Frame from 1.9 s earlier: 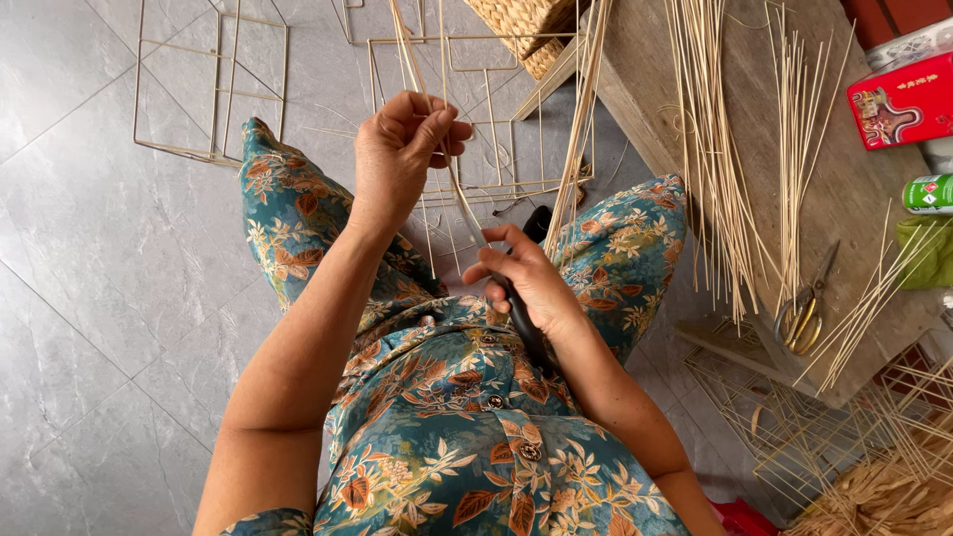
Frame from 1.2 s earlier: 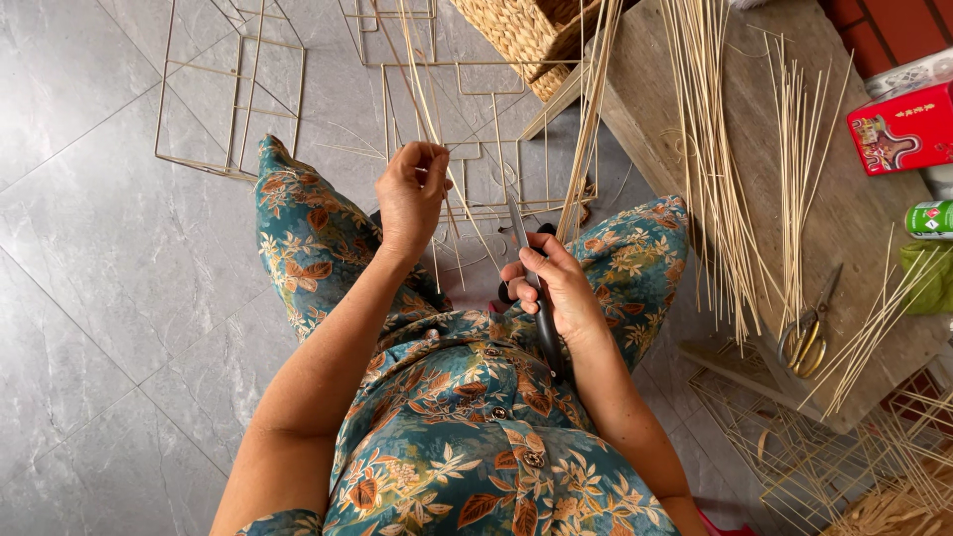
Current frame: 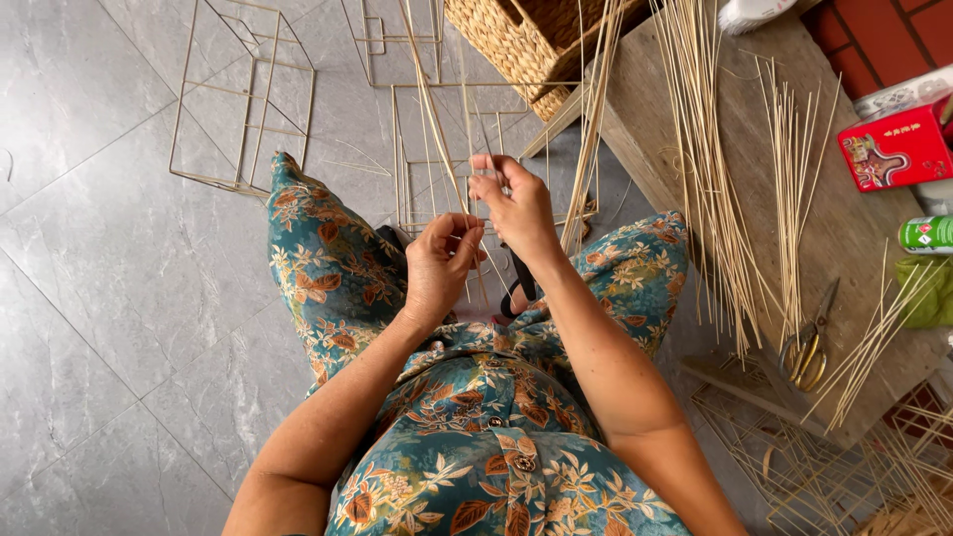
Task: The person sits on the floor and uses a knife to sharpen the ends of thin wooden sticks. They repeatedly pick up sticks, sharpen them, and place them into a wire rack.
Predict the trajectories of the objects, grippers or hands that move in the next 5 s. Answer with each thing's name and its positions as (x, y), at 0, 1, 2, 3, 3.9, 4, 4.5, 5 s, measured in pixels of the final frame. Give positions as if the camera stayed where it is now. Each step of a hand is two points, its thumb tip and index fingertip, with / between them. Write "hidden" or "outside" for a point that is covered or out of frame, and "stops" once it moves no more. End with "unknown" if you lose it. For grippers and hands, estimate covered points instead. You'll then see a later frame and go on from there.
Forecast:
black-handled scissors: (506, 211) (537, 213) (571, 253) (554, 281) (536, 294) stops
thin wooden stick: (468, 134) (540, 130) (284, 165) (307, 374) stops
left hand: (479, 229)/(478, 228) (495, 261)/(502, 249) (394, 195)/(398, 184) (498, 250)/(516, 226) (509, 259)/(519, 233) (509, 258)/(520, 234) (510, 260)/(521, 231) (507, 260)/(515, 226)
right hand: (475, 178)/(472, 162) (512, 170)/(504, 171) (535, 250)/(528, 220) (582, 267)/(549, 201) (555, 282)/(533, 214) stops

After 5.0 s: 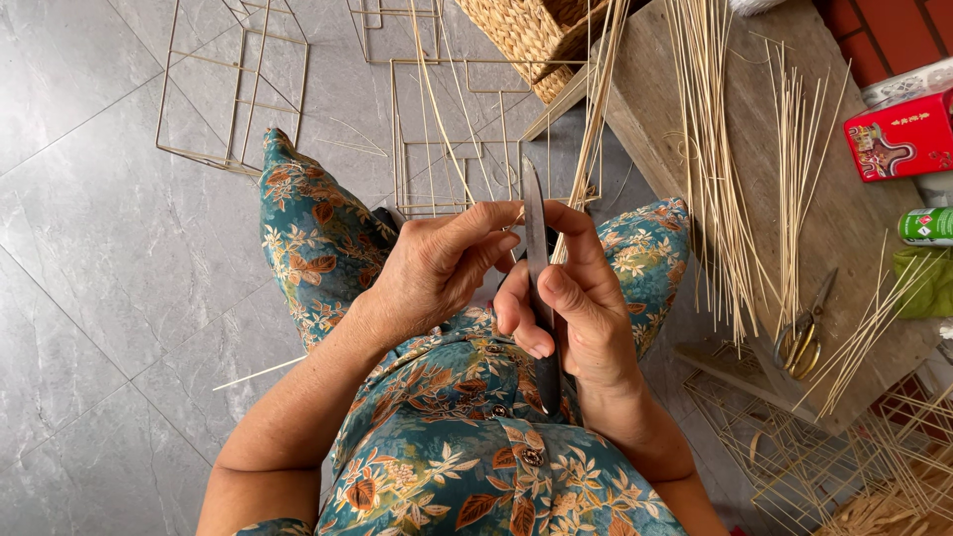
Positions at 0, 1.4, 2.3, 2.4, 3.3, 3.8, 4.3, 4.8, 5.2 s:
black-handled scissors: (539, 280) (522, 276) (497, 290) (475, 311) (502, 285) (497, 273) (471, 284) (500, 267) (478, 290)
thin wooden stick: (299, 359) (506, 206) (530, 144) (414, 253) (569, 146) (518, 145) (478, 141) (511, 120) (462, 101)
left hand: (508, 244)/(518, 209) (491, 225)/(498, 212) (529, 160)/(520, 150) (535, 111)/(526, 107) (520, 166)/(521, 169) (500, 162)/(510, 137) (516, 69)/(519, 82) (495, 140)/(501, 148) (461, 6)/(471, 22)
right hand: (560, 271)/(539, 203) (535, 248)/(517, 199) (488, 238)/(468, 209) (454, 260)/(431, 238) (490, 223)/(467, 196) (484, 216)/(462, 202) (448, 240)/(431, 227) (485, 215)/(469, 199) (450, 251)/(436, 241)

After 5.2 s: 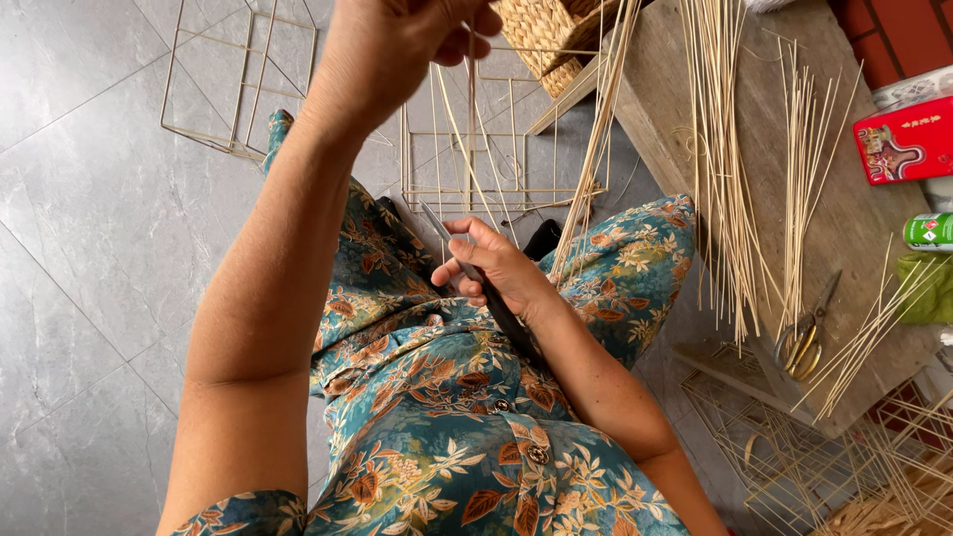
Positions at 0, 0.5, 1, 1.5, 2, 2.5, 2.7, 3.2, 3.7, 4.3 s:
black-handled scissors: (479, 280) (525, 248) (539, 253) (613, 221) (601, 200) (615, 211) (629, 218) (643, 216) (689, 210) (518, 251)
thin wooden stick: (472, 82) (443, 107) (453, 123) (444, 99) (444, 99) (444, 99) hidden hidden hidden hidden
thin wooden stick: hidden hidden hidden hidden hidden (607, 147) (626, 150) (640, 146) (691, 151) (506, 127)
left hand: outside/(483, 4) (437, 46)/(444, 28) (458, 101)/(455, 84) (441, 119)/(437, 101) (456, 151)/(460, 143) (471, 167)/(476, 158) (477, 173)/(481, 164) (522, 211)/(533, 195) (544, 214)/(544, 183) (512, 115)/(514, 90)
right hand: (453, 239)/(440, 229) (508, 210)/(493, 202) (523, 212)/(509, 204) (600, 175)/(598, 176) (583, 155)/(588, 167) (603, 173)/(600, 177) (620, 178)/(617, 179) (631, 178)/(628, 174) (677, 178)/(679, 169) (502, 195)/(500, 189)

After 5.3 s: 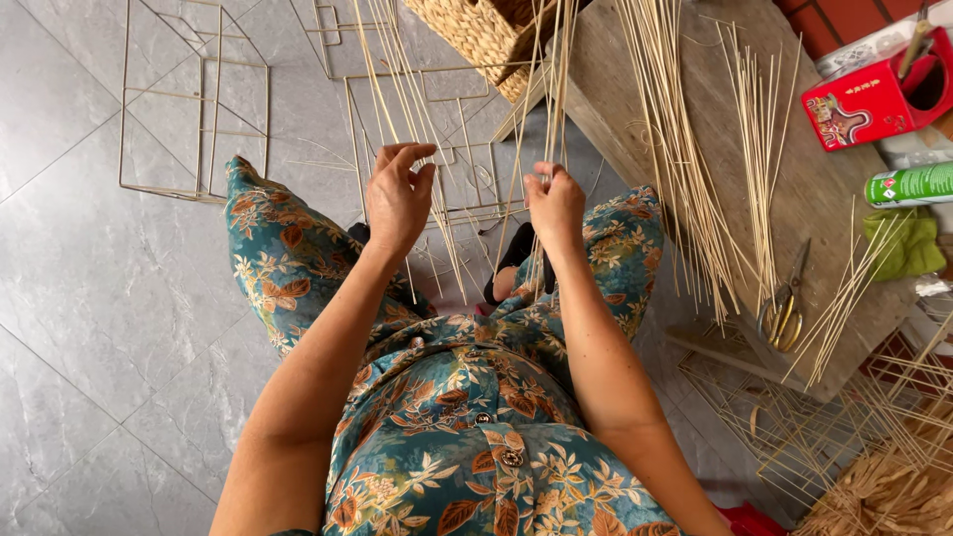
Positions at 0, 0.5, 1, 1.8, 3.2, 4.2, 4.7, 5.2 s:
black-handled scissors: (546, 216) (537, 214) (524, 235) (521, 240) (517, 285) (520, 286) (519, 281) (513, 272)
thin wooden stick: (527, 127) (523, 131) (436, 138) (326, 323) (486, 227) (494, 225) (491, 234) (470, 237)
left hand: (430, 164)/(432, 146) (466, 190)/(469, 175) (461, 172)/(470, 170) (434, 267)/(466, 208) (468, 250)/(484, 204) (471, 255)/(487, 207) (476, 263)/(482, 223) (440, 271)/(454, 250)
right hand: (522, 167)/(531, 158) (513, 162)/(515, 174) (489, 237)/(491, 234) (517, 217)/(472, 222) (542, 258)/(505, 203) (546, 259)/(508, 205) (543, 244)/(514, 207) (526, 228)/(494, 200)

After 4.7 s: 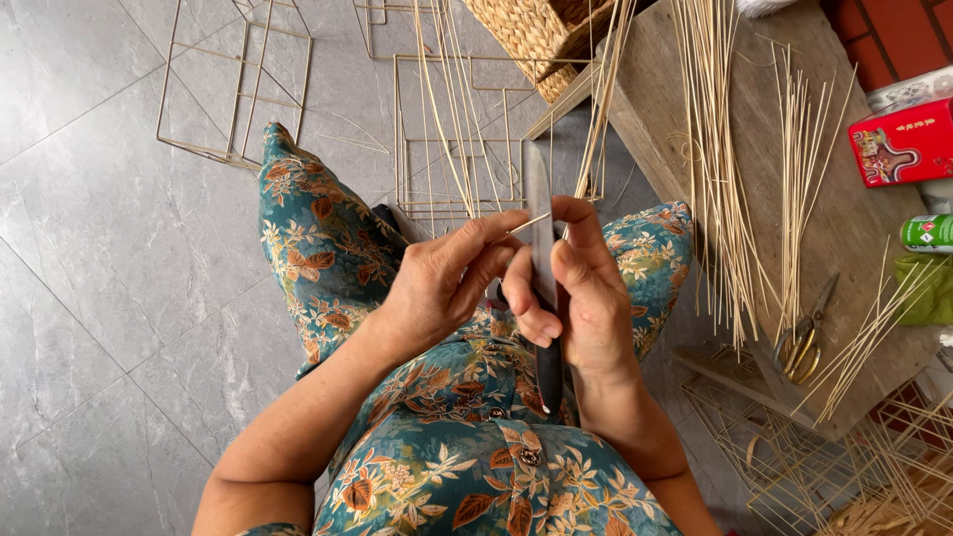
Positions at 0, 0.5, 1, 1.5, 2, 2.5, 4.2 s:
black-handled scissors: (543, 277) (538, 268) (527, 269) (494, 274) (497, 280) (486, 283) (546, 253)
thin wooden stick: (521, 226) (498, 227) (507, 212) (587, 167) (579, 138) (547, 151) hidden
left hand: (501, 254)/(513, 214) (463, 257)/(480, 238) (453, 251)/(473, 241) (466, 242)/(461, 246) (510, 195)/(498, 187) (517, 165)/(513, 112) unknown
right hand: (573, 243)/(547, 202) (557, 225)/(527, 193) (539, 220)/(510, 201) (502, 227)/(479, 209) (499, 221)/(467, 222) (472, 224)/(453, 219) (529, 206)/(507, 206)

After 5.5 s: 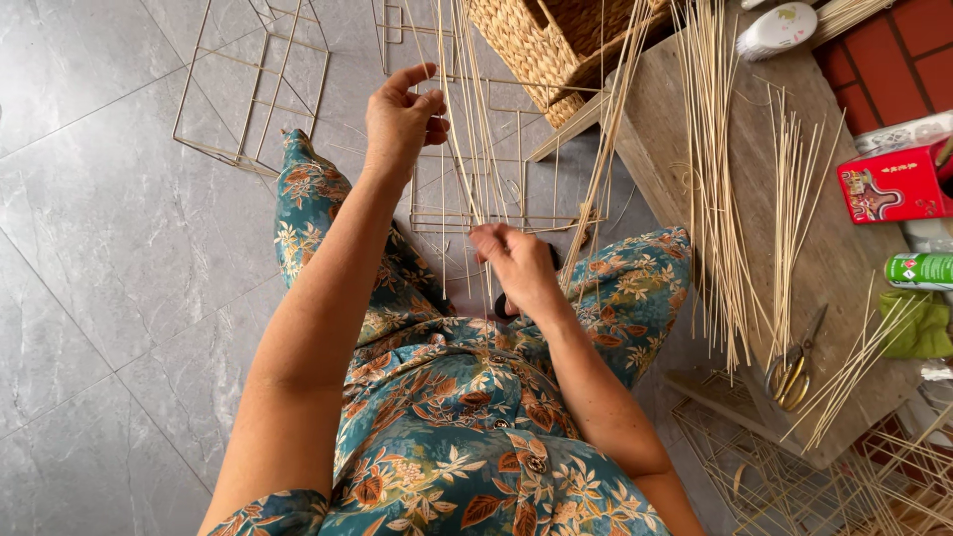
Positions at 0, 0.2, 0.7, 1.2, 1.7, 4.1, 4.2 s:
black-handled scissors: (521, 275) (519, 272) (548, 267) (565, 306) (544, 302) hidden outside
thin wooden stick: (462, 156) (470, 176) hidden hidden hidden hidden hidden
box-shaped wire frame: (252, 77) (252, 77) (252, 77) (252, 77) (239, 64) hidden outside
left hand: (441, 84)/(439, 59) (457, 83)/(449, 57) (254, 90)/(241, 74) (264, 119)/(262, 138) (207, 89)/(230, 94) (661, 195)/(659, 203) (642, 185)/(640, 196)
right hand: (482, 233)/(476, 236) (478, 231)/(473, 237) (522, 230)/(521, 218) (545, 274)/(538, 261) (520, 271)/(515, 258) unknown

